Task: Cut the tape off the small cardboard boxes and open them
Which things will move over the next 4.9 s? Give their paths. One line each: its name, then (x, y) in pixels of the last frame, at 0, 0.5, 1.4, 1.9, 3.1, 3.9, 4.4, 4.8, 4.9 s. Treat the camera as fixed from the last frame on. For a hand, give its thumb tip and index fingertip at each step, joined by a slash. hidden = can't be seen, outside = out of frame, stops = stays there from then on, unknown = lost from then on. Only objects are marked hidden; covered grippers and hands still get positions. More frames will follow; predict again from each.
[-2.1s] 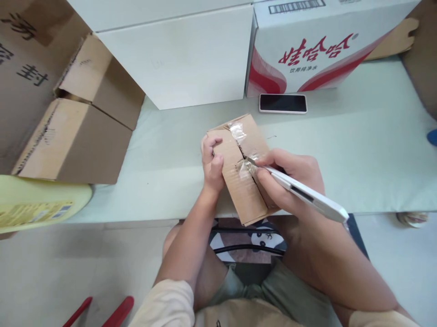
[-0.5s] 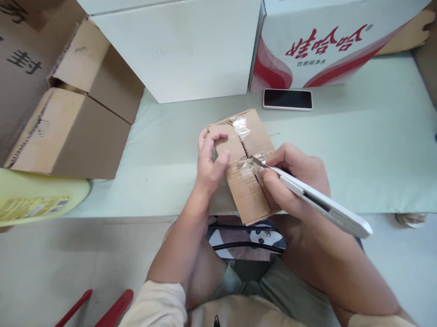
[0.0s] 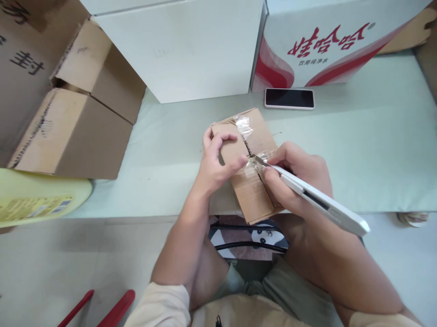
small brown cardboard box: (251, 166) (252, 166) (251, 166) (256, 166) (239, 165) (235, 176) (233, 179) (235, 176) (235, 176)
white utility knife: (314, 196) (314, 197) (312, 199) (339, 194) (274, 194) (303, 186) (307, 188) (341, 212) (325, 212)
left hand: (248, 159)/(234, 140) (246, 160)/(233, 143) (245, 159)/(232, 144) (244, 159)/(233, 143) (227, 151)/(218, 141) (189, 140)/(190, 151) (190, 137)/(183, 160) (196, 140)/(188, 160) (196, 140)/(189, 159)
right hand: (265, 173)/(275, 173) (266, 173)/(273, 174) (265, 174)/(273, 175) (281, 169)/(287, 176) (252, 194)/(263, 180) (272, 161)/(279, 161) (276, 164)/(279, 164) (280, 185)/(287, 181) (266, 188)/(271, 185)

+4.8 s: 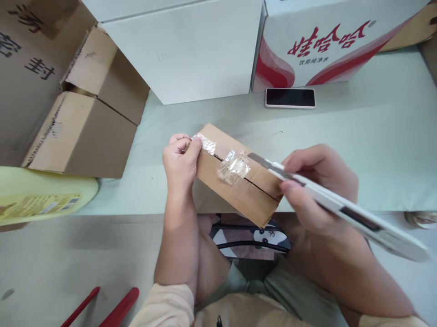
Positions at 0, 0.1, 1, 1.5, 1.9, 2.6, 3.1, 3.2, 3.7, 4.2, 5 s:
white utility knife: (338, 207) (323, 207) (297, 201) (297, 204) (293, 201) (284, 196) (291, 195) stops
right hand: (278, 181)/(286, 177) (265, 185)/(270, 182) (253, 185)/(251, 185) (255, 186)/(250, 187) (254, 184)/(249, 181) (245, 180)/(237, 177) (248, 181)/(243, 180) (249, 180)/(243, 179) (251, 180)/(246, 179) (250, 179)/(243, 176) (250, 179)/(246, 175)

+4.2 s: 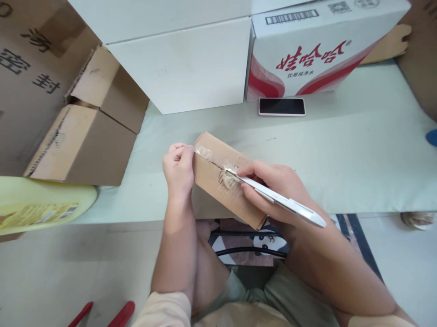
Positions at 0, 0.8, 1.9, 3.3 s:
white utility knife: (281, 200) (284, 200) (282, 205) (307, 205)
right hand: (244, 184)/(238, 181) (244, 185)/(241, 180) (245, 187)/(241, 182) (263, 193)/(263, 197)

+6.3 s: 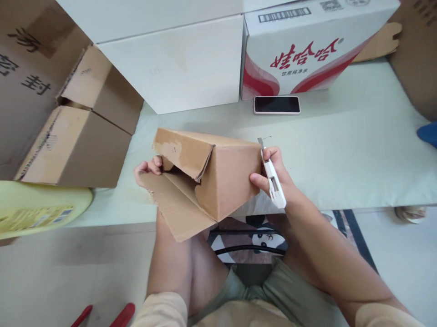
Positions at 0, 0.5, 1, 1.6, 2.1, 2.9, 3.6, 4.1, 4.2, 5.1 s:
small brown cardboard box: (205, 179) (217, 173) (221, 166) (241, 148) (242, 150) (226, 140) stops
white utility knife: (272, 178) (287, 172) (291, 171) (282, 171) (291, 170) (288, 161) stops
right hand: (248, 176)/(264, 160) (258, 174)/(281, 155) (260, 171)/(283, 153) (257, 173)/(282, 159) (268, 166)/(288, 154) (260, 161)/(291, 149) (270, 150)/(284, 148) stops

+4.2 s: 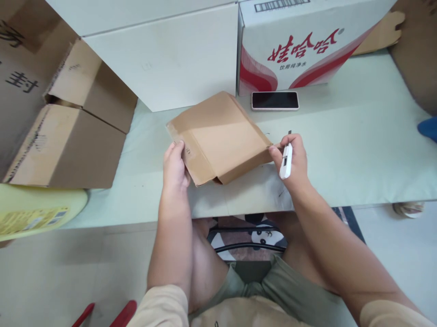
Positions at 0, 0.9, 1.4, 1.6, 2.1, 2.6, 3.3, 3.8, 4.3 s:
left hand: (184, 136)/(182, 146) (194, 150)/(189, 147) (193, 152)/(185, 149) (192, 150)/(184, 149) (190, 139)/(186, 146) stops

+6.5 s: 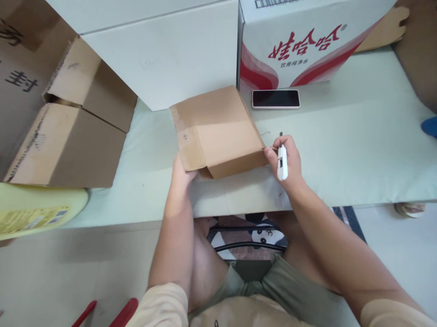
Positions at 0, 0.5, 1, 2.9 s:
small brown cardboard box: (218, 133) (219, 131) (218, 130) (242, 120)
white utility knife: (282, 160) (282, 159) (283, 159) (291, 159)
left hand: (201, 146)/(195, 147) (207, 146)/(202, 146) (190, 139)/(179, 133) (208, 151)/(214, 151)
right hand: (262, 150)/(275, 149) (261, 149)/(274, 149) (262, 149)/(275, 150) (282, 140)/(289, 146)

